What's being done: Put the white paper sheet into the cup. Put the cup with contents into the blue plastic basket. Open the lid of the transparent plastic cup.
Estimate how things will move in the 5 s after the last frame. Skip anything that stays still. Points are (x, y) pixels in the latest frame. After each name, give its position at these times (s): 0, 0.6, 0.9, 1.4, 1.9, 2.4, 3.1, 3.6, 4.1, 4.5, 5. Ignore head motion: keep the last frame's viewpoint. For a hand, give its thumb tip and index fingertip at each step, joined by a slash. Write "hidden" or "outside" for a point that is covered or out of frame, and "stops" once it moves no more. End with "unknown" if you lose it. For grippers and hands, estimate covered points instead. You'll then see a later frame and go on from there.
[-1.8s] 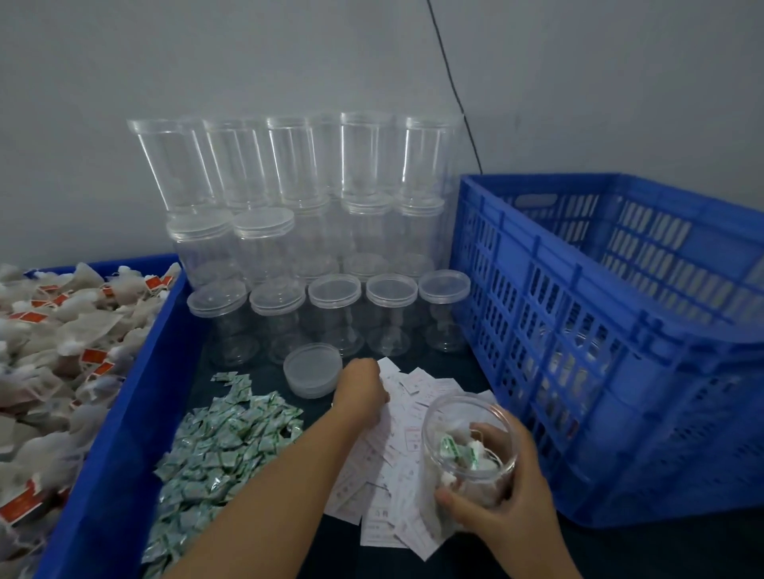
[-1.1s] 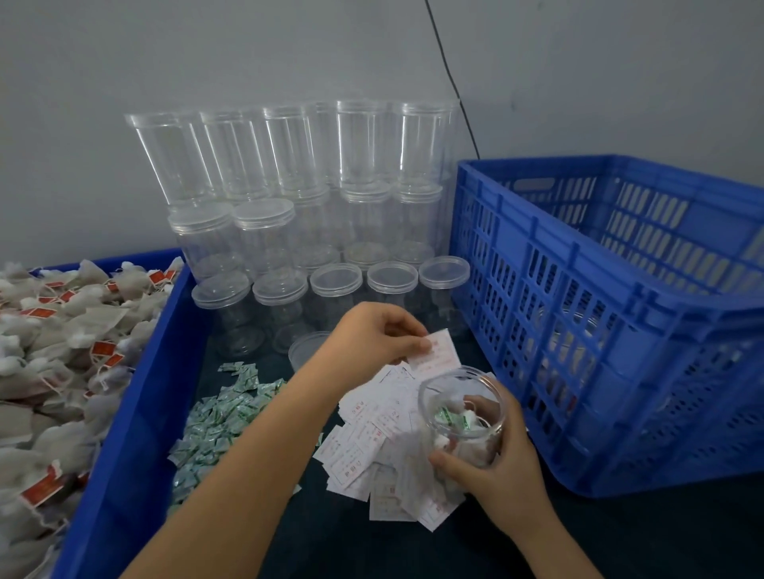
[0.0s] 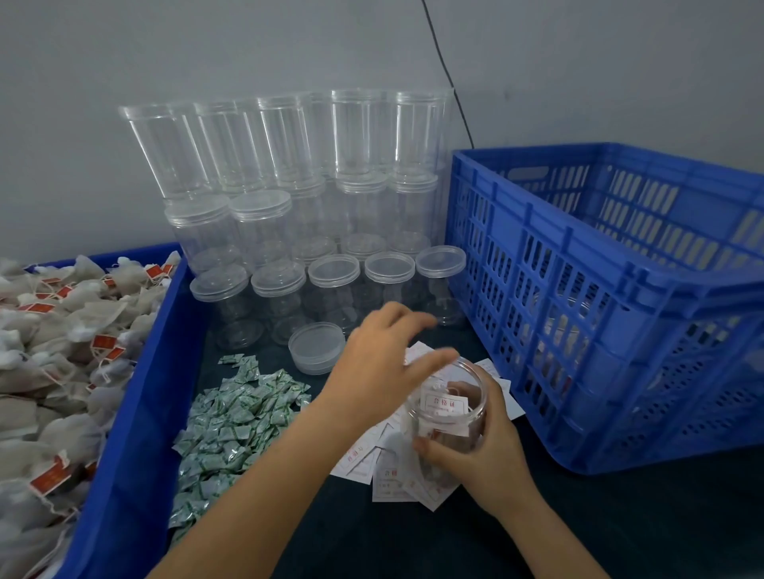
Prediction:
clear plastic jar with contents: (448, 420) (454, 408) (472, 367) (552, 186) (573, 211) hidden hidden hidden hidden hidden hidden
white paper slip: (444, 406) (456, 397) (482, 361) (587, 165) hidden hidden hidden hidden hidden hidden hidden
clear plastic jar: (267, 239) (267, 239) (267, 239) (267, 239) (267, 239) (267, 239) (267, 239) (267, 239) (263, 232) (273, 303) (317, 351)
clear plastic lid: (260, 203) (260, 203) (260, 203) (260, 203) (260, 203) (260, 203) (260, 203) (260, 203) (256, 200) (307, 286) (352, 345)
left hand: (463, 352)/(442, 316) (478, 457)/(449, 360) (504, 433)/(463, 315) (548, 304)/(480, 209) (477, 333)/(470, 319) (461, 344)/(460, 339) (420, 307)/(414, 309) (274, 327)/(273, 324) (263, 319)/(261, 309) (275, 336)/(243, 276) (289, 413)/(302, 336)
right hand: (410, 450)/(452, 362) (423, 439)/(466, 352) (463, 401)/(439, 261) (585, 143)/(517, 105) (549, 218)/(558, 184) unknown

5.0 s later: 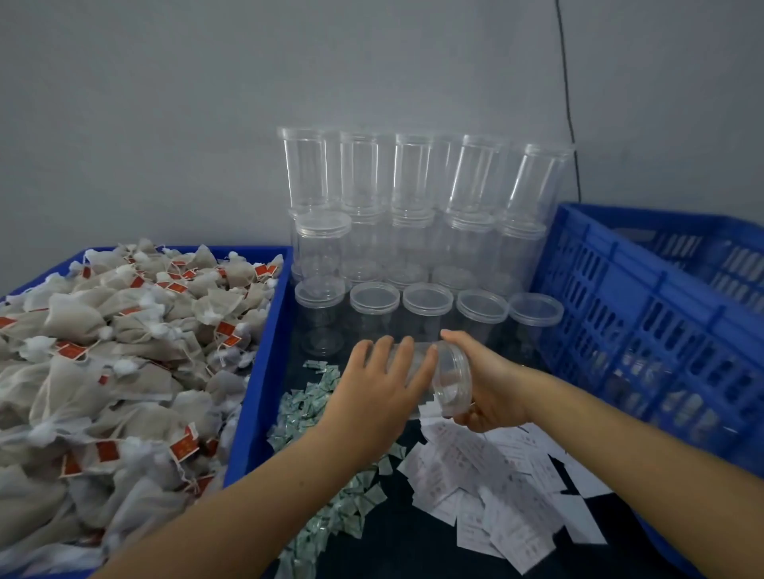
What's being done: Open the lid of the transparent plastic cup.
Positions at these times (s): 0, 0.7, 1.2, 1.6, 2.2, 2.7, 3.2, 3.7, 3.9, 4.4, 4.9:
clear plastic jar: (415, 377) (421, 391) (429, 412) (411, 372) (421, 385) (435, 413) (432, 406) (421, 370) (425, 388) (437, 409) (367, 317)
clear plastic lid: (454, 378) (455, 364) (466, 369) (453, 370) (464, 380) (471, 372) (479, 350) (455, 343) (465, 374) (494, 348) (451, 335)
left hand: (384, 433)/(408, 360) (439, 431)/(411, 340) (439, 434)/(428, 367) (404, 426)/(414, 336) (423, 424)/(430, 337) (437, 433)/(428, 364) (407, 354)/(457, 420) (439, 415)/(416, 330) (434, 429)/(421, 330) (445, 429)/(433, 358) (402, 348)/(347, 293)
right hand: (437, 330)/(427, 396) (433, 353)/(420, 332) (484, 405)/(441, 318) (465, 321)/(441, 391) (445, 348)/(433, 372) (474, 395)/(427, 332) (478, 375)/(424, 303) (492, 293)/(456, 291) (453, 340)/(432, 356) (493, 359)/(454, 311) (438, 349)/(453, 306)

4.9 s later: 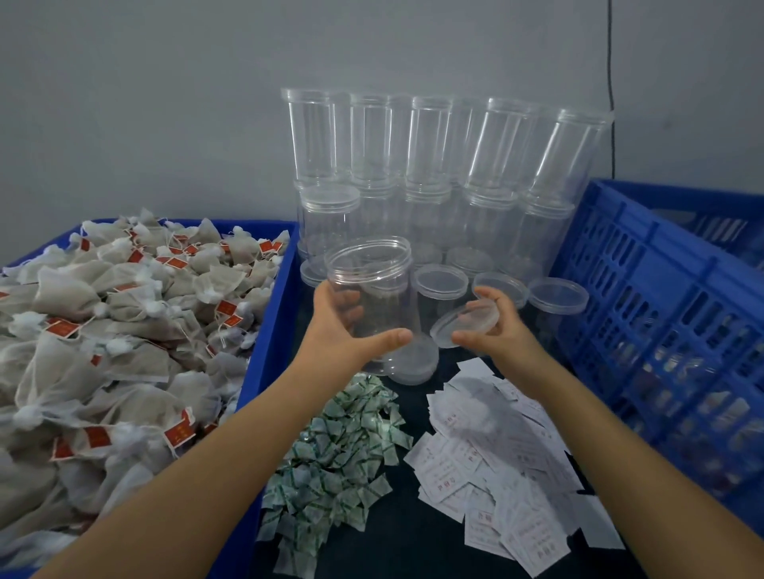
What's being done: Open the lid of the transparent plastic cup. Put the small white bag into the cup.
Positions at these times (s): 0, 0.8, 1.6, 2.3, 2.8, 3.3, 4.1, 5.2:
clear plastic jar: (375, 301) (371, 308) (374, 341) (306, 419) stops
clear plastic lid: (466, 322) (414, 348) (407, 349) (397, 350) stops
small white tea bag: hidden hidden hidden hidden (230, 341) (226, 315) (302, 409) (300, 459)
left hand: (412, 337)/(355, 274) (402, 335)/(346, 278) (341, 371)/(339, 318) (234, 364)/(230, 353) (231, 329)/(231, 330) (210, 284)/(227, 284) (312, 380)/(315, 379) (249, 332)/(246, 286)
right hand: (451, 337)/(469, 290) (392, 362)/(431, 316) (346, 358)/(382, 290) (275, 464)/(315, 357) (280, 466)/(318, 363) stops

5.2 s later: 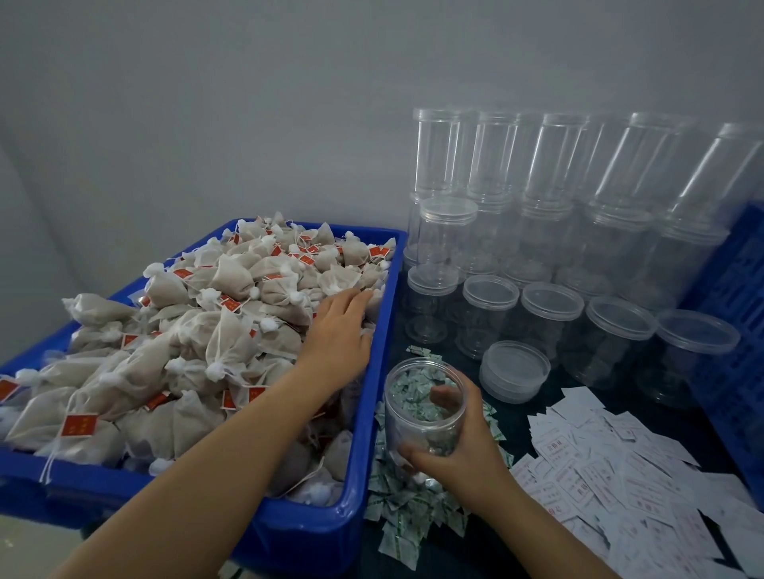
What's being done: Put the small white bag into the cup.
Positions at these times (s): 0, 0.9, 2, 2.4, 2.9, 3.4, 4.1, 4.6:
small white tea bag: hidden (353, 330) (388, 296) (435, 363) (431, 392) (425, 417) hidden hidden
left hand: (368, 327)/(369, 285) (347, 350)/(349, 328) (388, 292)/(381, 277) (437, 355)/(438, 332) (434, 381)/(447, 363) (441, 396)/(444, 389) (385, 314)/(388, 299) (308, 319)/(302, 294)

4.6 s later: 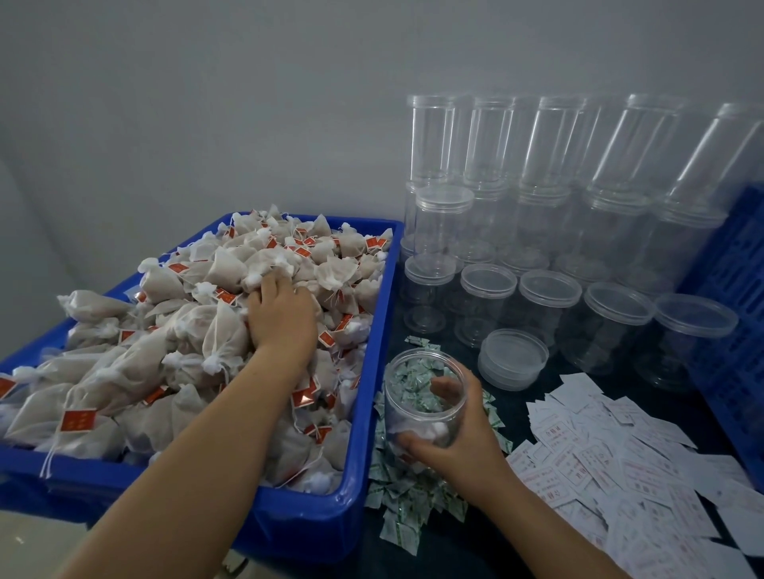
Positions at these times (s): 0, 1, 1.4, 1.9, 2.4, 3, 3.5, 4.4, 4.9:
small white tea bag: hidden (332, 278) (372, 285) (419, 364) (427, 391) (419, 403) stops
small white tea bag: hidden hidden hidden hidden hidden hidden (357, 330) (355, 331) (414, 335)
left hand: (305, 312)/(299, 286) (322, 261)/(316, 255) (360, 276)/(370, 253) (424, 351)/(442, 343) (440, 378)/(447, 370) (417, 342)/(437, 320) (355, 355)/(365, 345) (358, 324)/(361, 321) (415, 323)/(423, 322)

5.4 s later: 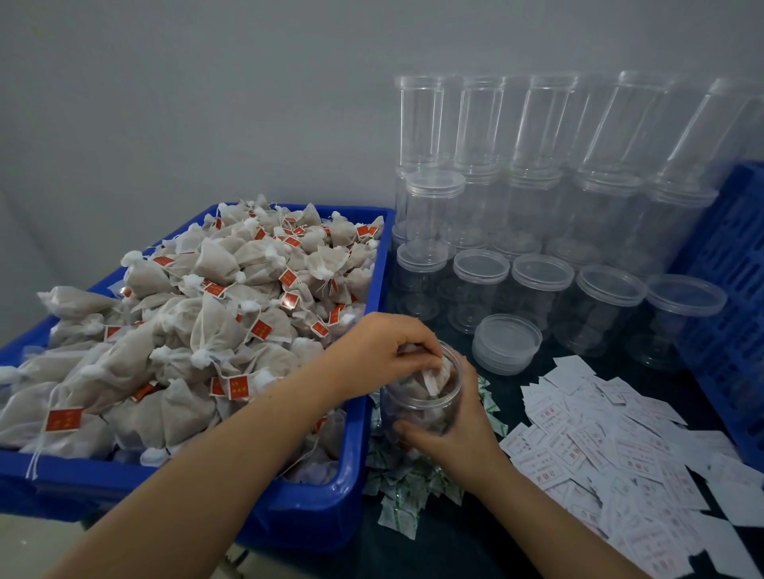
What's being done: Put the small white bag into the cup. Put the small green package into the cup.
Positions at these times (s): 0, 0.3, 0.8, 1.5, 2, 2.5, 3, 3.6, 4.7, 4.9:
clear plastic jar: (421, 400) (422, 402) (422, 399) (421, 395) (420, 395) (421, 396) (422, 401) (422, 401) (558, 469) (555, 469)
small white tea bag: (434, 374) (436, 387) (435, 383) (434, 383) (434, 383) (434, 384) (434, 385) (434, 387) (572, 452) (571, 451)
small white tea bag: hidden hidden hidden (354, 316) (346, 301) (412, 323) (423, 372) (416, 400) (557, 476) (555, 474)
left hand: (438, 359)/(445, 352) (448, 369)/(456, 363) (441, 345)/(440, 337) (362, 329)/(358, 305) (347, 293)/(344, 279) (419, 304)/(424, 291) (444, 367)/(453, 350) (440, 360)/(447, 352) (446, 395)/(444, 383) (461, 397)/(459, 379)
right hand: (388, 427)/(429, 343) (390, 425)/(428, 343) (389, 426)/(427, 343) (390, 429)/(432, 349) (387, 432)/(430, 346) (389, 430)/(432, 346) (390, 425)/(429, 345) (389, 426)/(428, 345) (522, 505)/(564, 415) (520, 505)/(561, 410)

